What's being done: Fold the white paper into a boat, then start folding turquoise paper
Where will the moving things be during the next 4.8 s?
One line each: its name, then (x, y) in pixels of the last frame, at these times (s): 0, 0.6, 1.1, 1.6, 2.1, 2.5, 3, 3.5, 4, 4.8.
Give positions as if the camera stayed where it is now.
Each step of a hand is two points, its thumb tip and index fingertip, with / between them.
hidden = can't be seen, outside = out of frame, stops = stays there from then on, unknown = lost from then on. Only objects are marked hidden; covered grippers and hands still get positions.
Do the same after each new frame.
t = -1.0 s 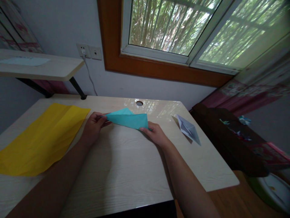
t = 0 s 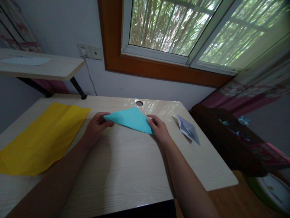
turquoise paper: (132, 120) (134, 118) (140, 116) (142, 121) (143, 121) (143, 121) (143, 121) (143, 120) (145, 119) (147, 122)
left hand: (113, 122)/(109, 115) (117, 124)/(117, 124) (124, 131)/(122, 129) (124, 132)/(123, 129) (123, 132)/(121, 130) (123, 131)/(120, 130) (124, 132)/(120, 128) (124, 133)/(122, 130) (125, 135)/(124, 134) (125, 135)/(125, 135)
right hand: (148, 120)/(147, 116) (136, 127)/(138, 115) (128, 134)/(127, 120) (130, 132)/(127, 128) (130, 132)/(128, 127) (130, 131)/(127, 127) (132, 131)/(128, 126) (132, 131)/(126, 124) (129, 135)/(125, 127) (128, 135)/(126, 131)

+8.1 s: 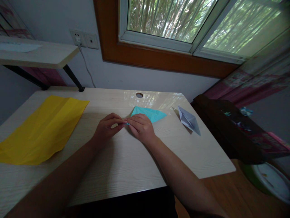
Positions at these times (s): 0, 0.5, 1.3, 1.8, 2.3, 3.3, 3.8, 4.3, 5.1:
turquoise paper: (146, 114) (146, 115) (146, 114) (147, 114) (146, 114) (134, 113) (129, 109) (127, 113) (121, 110)
left hand: (124, 126)/(127, 123) (124, 126)/(127, 124) (125, 125)/(126, 123) (123, 124)/(125, 123) (123, 124)/(125, 123) (113, 116)/(112, 115) (105, 110)/(103, 108) (125, 124)/(128, 119) (114, 116)/(116, 113)
right hand: (128, 125)/(124, 122) (128, 125)/(124, 121) (129, 124)/(124, 121) (128, 124)/(124, 120) (128, 126)/(125, 123) (140, 117)/(137, 116) (146, 114)/(144, 112) (134, 119)/(132, 118) (140, 116)/(147, 104)

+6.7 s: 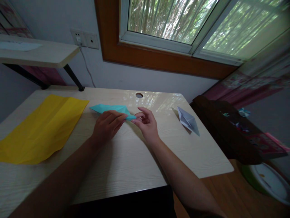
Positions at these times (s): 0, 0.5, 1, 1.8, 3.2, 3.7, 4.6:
turquoise paper: (114, 110) (114, 110) (116, 112) (138, 116) (128, 136) (126, 139) (119, 150)
left hand: (123, 122)/(128, 117) (122, 123)/(129, 118) (122, 123)/(127, 115) (118, 119)/(119, 117) (124, 122)/(123, 124) (124, 122)/(123, 125) (125, 119)/(124, 121)
right hand: (132, 121)/(139, 109) (131, 122)/(132, 115) (135, 120)/(135, 121) (153, 112)/(154, 110) (134, 124)/(131, 122) (132, 122)/(130, 123) (125, 128)/(127, 133)

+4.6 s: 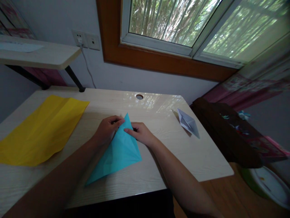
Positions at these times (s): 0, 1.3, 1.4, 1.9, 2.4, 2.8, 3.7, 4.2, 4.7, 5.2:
turquoise paper: (119, 152) (117, 161) (118, 161) (120, 157) (120, 163) (120, 159) (121, 154) (122, 150) (135, 129) (147, 119)
left hand: (125, 121)/(124, 123) (121, 118)/(122, 120) (121, 118)/(122, 120) (122, 119)/(123, 122) (122, 119)/(122, 121) (123, 119)/(123, 121) (124, 121)/(123, 124) (125, 122)/(125, 125) (122, 127)/(121, 130) (117, 120)/(117, 121)
right hand: (125, 130)/(127, 135) (123, 137)/(128, 139) (123, 137)/(128, 139) (124, 135)/(130, 138) (124, 138)/(130, 140) (124, 136)/(130, 139) (125, 132)/(128, 136) (128, 129)/(128, 132) (145, 115)/(142, 116) (161, 109)/(159, 109)

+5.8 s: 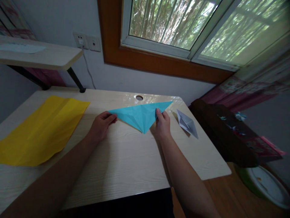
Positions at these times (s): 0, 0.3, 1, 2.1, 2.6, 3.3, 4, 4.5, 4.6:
turquoise paper: (142, 116) (137, 116) (132, 117) (138, 138) (135, 142) (140, 147) (136, 144) (132, 141) (130, 139)
left hand: (117, 115)/(115, 117) (112, 112)/(111, 117) (107, 109)/(105, 114) (121, 120)/(121, 124) (118, 117)/(119, 119) (123, 120)/(122, 123) (121, 118)/(120, 121) (119, 117)/(118, 118) (117, 115)/(116, 116)
right hand: (157, 110)/(155, 111) (152, 112)/(151, 116) (148, 114)/(147, 116) (134, 123)/(133, 125) (132, 126)/(132, 127) (129, 124)/(128, 125) (130, 124)/(129, 126) (131, 124)/(131, 126) (133, 124)/(133, 127)

